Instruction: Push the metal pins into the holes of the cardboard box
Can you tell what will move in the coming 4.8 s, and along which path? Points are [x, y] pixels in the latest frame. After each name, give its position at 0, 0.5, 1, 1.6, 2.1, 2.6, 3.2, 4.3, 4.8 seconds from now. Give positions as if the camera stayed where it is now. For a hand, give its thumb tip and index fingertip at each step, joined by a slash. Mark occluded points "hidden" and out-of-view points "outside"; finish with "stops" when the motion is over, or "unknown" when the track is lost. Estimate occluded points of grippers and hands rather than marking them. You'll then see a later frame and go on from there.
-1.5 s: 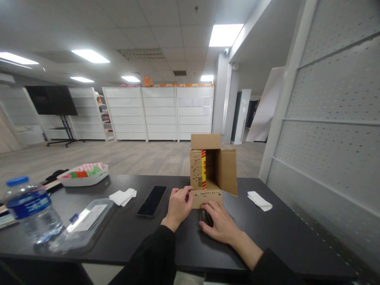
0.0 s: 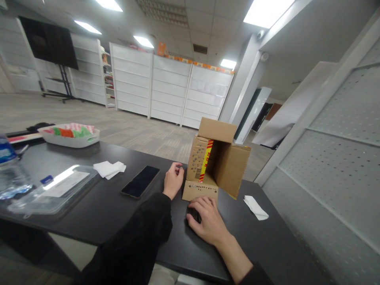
thin metal pin: hidden [199, 185] [200, 181] stops
left hand: [181, 169]/[182, 167] [181, 168]/[182, 166] [181, 168]/[182, 166] [182, 168]/[183, 166] [185, 170]/[185, 166] [186, 170]/[187, 167] [188, 170]/[188, 166] [196, 177]/[187, 165] [189, 173]/[185, 167]
right hand: [189, 215]/[188, 210] [205, 188]/[200, 188] [205, 184]/[201, 184] [199, 187]/[198, 178] [201, 188]/[206, 172] [198, 190]/[201, 175] [200, 191]/[204, 176] [199, 194]/[199, 181] [200, 192]/[200, 182]

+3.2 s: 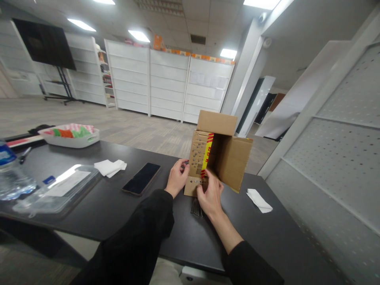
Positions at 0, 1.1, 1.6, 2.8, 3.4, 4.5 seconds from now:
left hand: [188, 166]/[189, 161] [196, 172]/[187, 160] [189, 168]/[185, 162] [184, 166]/[183, 162] [185, 166]/[184, 162] [194, 173]/[189, 164]

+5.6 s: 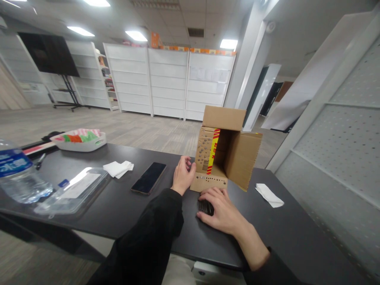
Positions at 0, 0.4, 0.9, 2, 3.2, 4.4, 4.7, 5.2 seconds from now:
right hand: [199, 215]/[200, 204] [200, 211]/[199, 202] [200, 208]/[200, 203] [214, 178]/[209, 176] [208, 179]/[205, 178] [202, 209]/[201, 202] [203, 209]/[201, 202] [203, 199]/[201, 199]

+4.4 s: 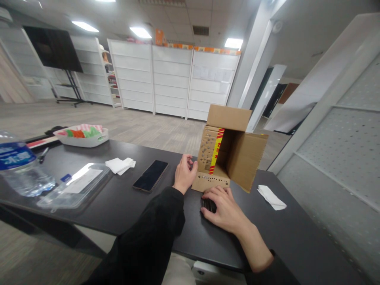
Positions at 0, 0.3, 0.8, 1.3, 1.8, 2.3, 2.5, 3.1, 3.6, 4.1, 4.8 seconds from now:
right hand: [203, 209]/[202, 202] [204, 208]/[202, 201] [204, 198]/[202, 199] [218, 179]/[214, 177] [217, 178]/[212, 176] [213, 178]/[210, 176] [213, 179]/[209, 177] [214, 181]/[210, 179] [214, 182]/[210, 181] [210, 199]/[205, 198] [209, 200]/[201, 197]

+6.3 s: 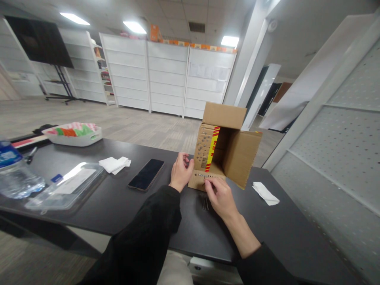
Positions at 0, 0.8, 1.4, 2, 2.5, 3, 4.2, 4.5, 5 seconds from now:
right hand: [207, 182]/[203, 184] [213, 175]/[210, 174] [211, 177]/[208, 175] [212, 181]/[208, 178] [207, 199]/[201, 192] [197, 201]/[195, 196] [215, 177]/[212, 178] [218, 174]/[214, 175] [214, 175]/[211, 175]

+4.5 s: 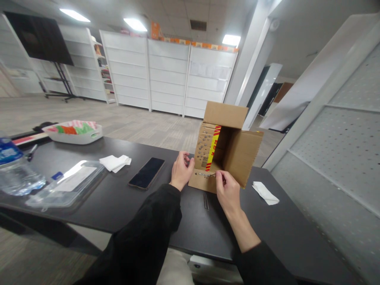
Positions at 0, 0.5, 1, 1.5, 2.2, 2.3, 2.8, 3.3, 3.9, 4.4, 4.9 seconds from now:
left hand: [192, 160]/[189, 156] [192, 160]/[189, 156] [192, 160]/[189, 156] [192, 160]/[189, 156] [192, 160]/[189, 156] [192, 159]/[189, 156] [192, 160]/[189, 156] [192, 159]/[188, 156] [184, 159]/[180, 155] [159, 173]/[149, 164] [158, 172]/[149, 164]
right hand: [218, 173]/[215, 174] [214, 174]/[211, 174] [213, 176]/[210, 174] [213, 178]/[209, 178] [213, 180]/[209, 179] [210, 185]/[206, 181] [205, 197]/[199, 193] [205, 197]/[200, 195] [204, 201]/[196, 200] [204, 202]/[197, 203] [203, 201]/[197, 203]

